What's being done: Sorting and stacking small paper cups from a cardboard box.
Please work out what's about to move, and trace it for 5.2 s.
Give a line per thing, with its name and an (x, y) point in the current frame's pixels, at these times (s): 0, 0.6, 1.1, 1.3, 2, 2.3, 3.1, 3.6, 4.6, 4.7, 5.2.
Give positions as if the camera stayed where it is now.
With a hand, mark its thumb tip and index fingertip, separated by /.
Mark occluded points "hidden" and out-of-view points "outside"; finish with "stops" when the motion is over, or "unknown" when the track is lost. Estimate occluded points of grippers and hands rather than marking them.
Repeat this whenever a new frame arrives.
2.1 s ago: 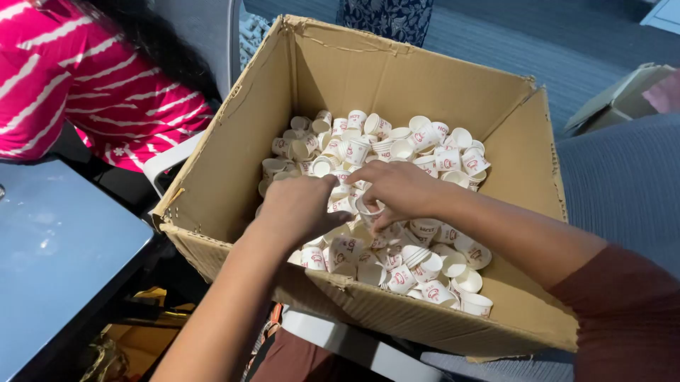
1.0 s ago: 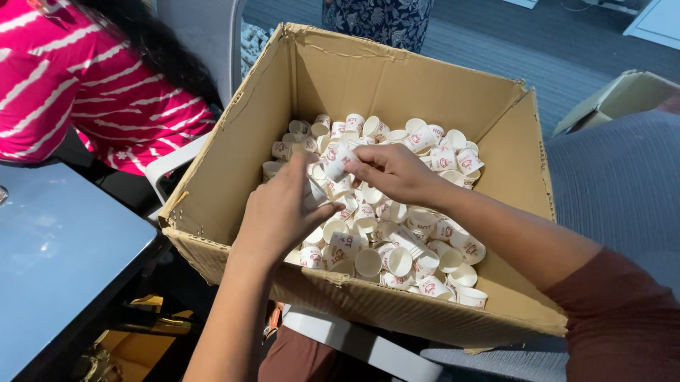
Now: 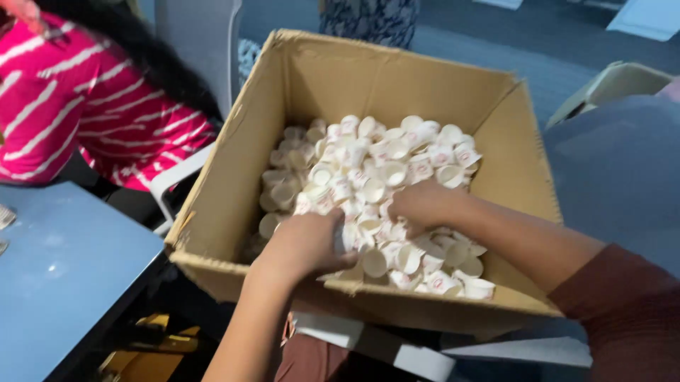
stack of white paper cups: (342, 238) (347, 242) (347, 229) (347, 223) (361, 236) (359, 225) (360, 244) (331, 205) (339, 205) (348, 213) (350, 225)
left hand: (353, 260)/(336, 223) (362, 267)/(349, 224) (363, 248)/(342, 207) (360, 244)/(347, 190) (363, 258)/(362, 213) (373, 248)/(365, 186) (365, 268)/(364, 218) (359, 217)/(316, 142) (364, 222)/(340, 151) (370, 228)/(355, 173) (364, 246)/(350, 194)
right hand: (414, 230)/(402, 213) (403, 225)/(405, 219) (415, 258)/(388, 240) (409, 237)/(398, 219) (399, 220)/(404, 208) (390, 193)/(394, 189) (388, 189)/(390, 188) (344, 187)/(358, 192) (351, 195)/(360, 215) (351, 209)/(365, 225) (392, 204)/(365, 186)

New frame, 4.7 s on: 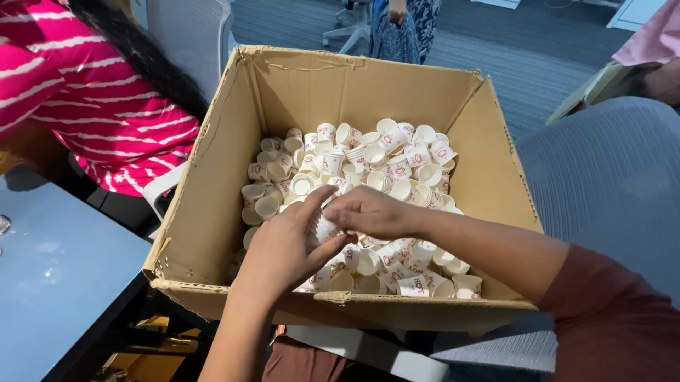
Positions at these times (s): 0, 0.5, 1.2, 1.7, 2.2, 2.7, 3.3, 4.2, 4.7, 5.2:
left hand: (347, 240)/(330, 186) (343, 258)/(328, 206) (335, 251)/(312, 203) (337, 250)/(317, 199) (344, 254)/(339, 203) (343, 259)/(337, 202) (340, 254)/(324, 202) (340, 254)/(335, 193) (338, 251)/(324, 187) (338, 240)/(317, 186)
right hand: (328, 222)/(344, 236) (374, 213)/(346, 196) (345, 211)/(350, 198) (346, 216)/(341, 211) (342, 224)/(327, 213) (371, 247)/(367, 244) (336, 199)/(352, 205) (325, 223)/(300, 220) (390, 182)/(392, 179) (330, 197)/(323, 209)

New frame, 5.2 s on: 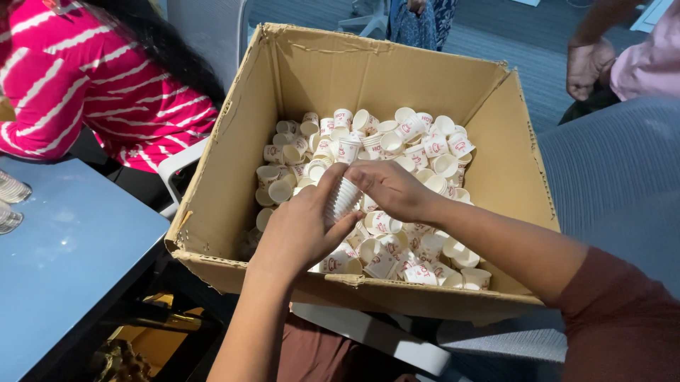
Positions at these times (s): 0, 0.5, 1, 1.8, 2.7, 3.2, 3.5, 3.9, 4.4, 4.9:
stack of white paper cups: (342, 199) (350, 204) (343, 195) (349, 204) (348, 196) (348, 203) (353, 204) (353, 210) (350, 208) (344, 206)
small white paper cup with red print: hidden hidden hidden hidden (367, 222) (380, 176) (370, 189) hidden hidden hidden
left hand: (360, 217)/(341, 163) (362, 225)/(345, 173) (359, 213)/(341, 151) (359, 221)/(346, 171) (356, 214)/(345, 164) (362, 221)/(352, 153) (358, 232)/(362, 168) (356, 234)/(358, 179) (355, 227)/(347, 175) (353, 229)/(350, 164)
right hand: (354, 174)/(345, 186) (396, 174)/(387, 158) (352, 167)/(341, 159) (390, 211)/(381, 174) (382, 246)/(356, 222) (369, 170)/(367, 160) (355, 186)/(352, 171) (375, 228)/(366, 224) (367, 217)/(369, 182) (352, 172)/(350, 192)

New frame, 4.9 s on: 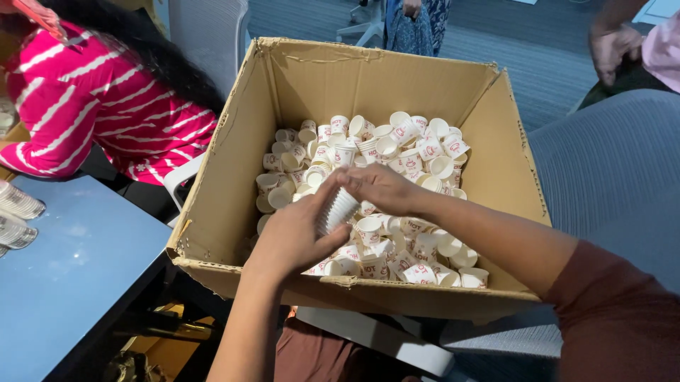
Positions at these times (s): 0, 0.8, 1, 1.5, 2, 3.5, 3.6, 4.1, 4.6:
stack of white paper cups: (337, 209) (333, 196) (336, 193) (338, 208) (329, 190) (341, 196) (341, 199) (347, 209) (328, 185)
left hand: (346, 231)/(340, 168) (352, 216)/(326, 150) (350, 214)/(333, 152) (351, 226)/(339, 176) (346, 213)/(319, 150) (348, 220)/(341, 160) (349, 222)/(344, 164) (352, 229)/(349, 173) (341, 207)/(319, 143)
right hand: (344, 175)/(345, 195) (352, 160)/(344, 145) (352, 169)/(336, 149) (369, 220)/(370, 212) (351, 157)/(336, 175) (367, 137)/(350, 133) (365, 195)/(347, 167) (386, 220)/(386, 212) (350, 161)/(341, 160)

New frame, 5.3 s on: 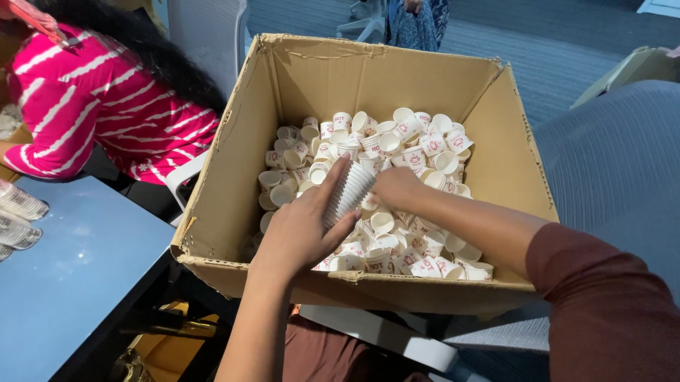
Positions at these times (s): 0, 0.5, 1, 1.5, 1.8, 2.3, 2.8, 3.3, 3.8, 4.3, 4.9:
stack of white paper cups: (350, 191) (338, 199) (343, 190) (343, 189) (341, 190) (342, 192) (346, 185) (352, 200) (349, 193) (346, 190) (345, 184)
left hand: (357, 218)/(345, 154) (346, 225)/(337, 157) (347, 216)/(333, 153) (348, 217)/(335, 153) (348, 217)/(334, 155) (348, 220)/(334, 158) (347, 218)/(331, 150) (353, 231)/(351, 167) (351, 225)/(338, 156) (350, 224)/(337, 155) (349, 218)/(326, 148)
right hand: (376, 201)/(386, 195) (344, 177)/(344, 181) (355, 218)/(350, 207) (354, 208)/(357, 197) (352, 211)/(352, 201) (360, 194)/(359, 191) (365, 161)/(355, 163) (357, 160)/(319, 165) (365, 173)/(359, 160) (376, 128)/(356, 123) (380, 195)/(374, 171)

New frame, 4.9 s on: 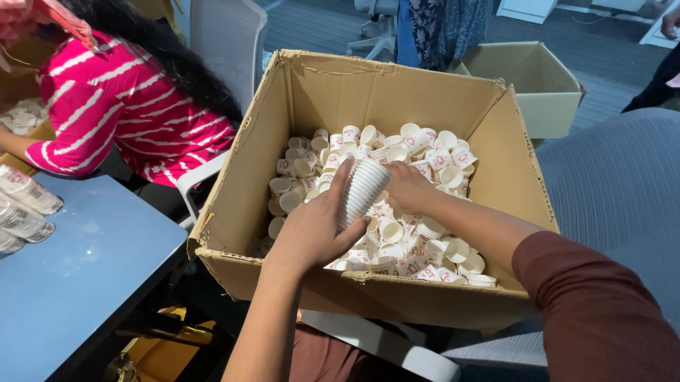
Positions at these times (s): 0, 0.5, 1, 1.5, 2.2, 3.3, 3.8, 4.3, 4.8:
stack of white paper cups: (362, 190) (286, 165) outside outside outside outside outside outside outside
left hand: (364, 223)/(346, 155) (307, 192)/(257, 133) outside/(140, 350) outside outside outside outside (144, 347)/(108, 341) (295, 316)/(270, 270)
right hand: (390, 205)/(385, 181) (323, 188)/(298, 146) outside outside outside outside outside (355, 344)/(362, 320) (425, 337)/(412, 319)

